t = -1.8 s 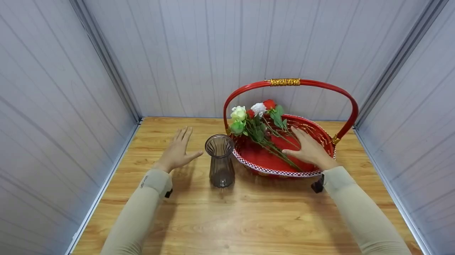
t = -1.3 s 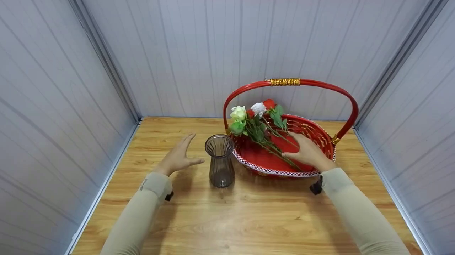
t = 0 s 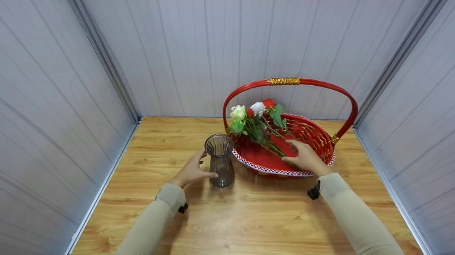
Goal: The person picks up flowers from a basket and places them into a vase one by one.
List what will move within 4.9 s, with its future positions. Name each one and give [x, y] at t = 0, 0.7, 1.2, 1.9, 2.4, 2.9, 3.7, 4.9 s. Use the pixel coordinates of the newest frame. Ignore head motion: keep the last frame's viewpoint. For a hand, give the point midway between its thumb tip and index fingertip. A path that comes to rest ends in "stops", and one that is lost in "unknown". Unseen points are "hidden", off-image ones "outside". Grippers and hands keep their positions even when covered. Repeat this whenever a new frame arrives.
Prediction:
smoky ribbed glass vase: [221, 163] [221, 162] [222, 164] [228, 170] [234, 175] [238, 180] stops
left hand: [213, 159] [217, 161] [220, 164] [227, 170] [233, 177] [236, 181] stops

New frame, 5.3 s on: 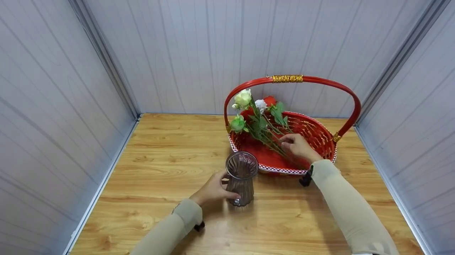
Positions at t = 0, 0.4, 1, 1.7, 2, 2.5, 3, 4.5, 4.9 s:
cream-white rose: [261, 121] [265, 116] [274, 111] [283, 106] [287, 108] [291, 114] [295, 119] [323, 124] [332, 118]
right hand: [279, 141] [279, 137] [277, 134] [279, 129] [277, 132] [273, 136] [269, 139] [285, 134] [292, 127]

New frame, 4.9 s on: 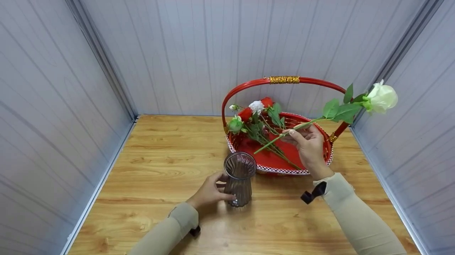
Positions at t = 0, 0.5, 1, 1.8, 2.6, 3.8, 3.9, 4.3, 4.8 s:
cream-white rose: [328, 118] [321, 112] [303, 111] [271, 113] [246, 118] [236, 141] stops
right hand: [289, 127] [284, 125] [269, 132] [250, 144] [239, 149] [242, 152] [244, 151] [252, 148] [261, 146]

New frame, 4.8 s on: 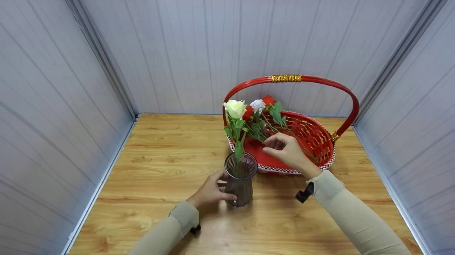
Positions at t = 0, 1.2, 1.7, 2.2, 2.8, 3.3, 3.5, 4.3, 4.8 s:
light green rose: [255, 137] [255, 137] [255, 137] [255, 137] [255, 137] [255, 138] [255, 138] [256, 133] [263, 128]
right hand: [262, 146] [274, 149] [274, 150] [270, 150] [268, 150] [269, 151] [269, 151] [272, 147] [277, 142]

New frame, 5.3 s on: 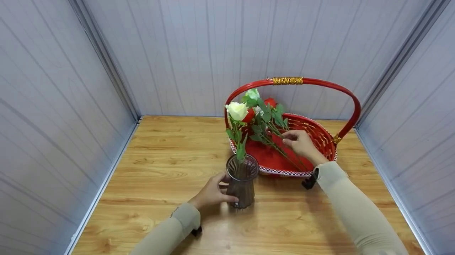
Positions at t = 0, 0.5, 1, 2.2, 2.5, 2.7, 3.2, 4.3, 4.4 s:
light green rose: [270, 123] [279, 114] [283, 111] [289, 129] [293, 131] [298, 131] [308, 128] [315, 111] [312, 112]
right hand: [280, 137] [280, 131] [282, 126] [278, 143] [280, 145] [282, 144] [287, 140] [291, 125] [288, 127]

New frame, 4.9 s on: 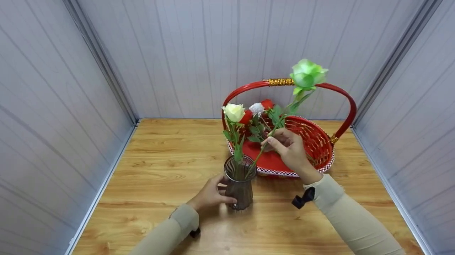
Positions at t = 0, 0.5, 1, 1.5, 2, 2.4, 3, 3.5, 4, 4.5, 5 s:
light green rose: [281, 120] [258, 130] [249, 134] [242, 139] [245, 147] stops
right hand: [265, 137] [248, 151] [243, 156] [240, 154] [253, 153] [264, 149] [279, 144] [289, 141] [291, 141] stops

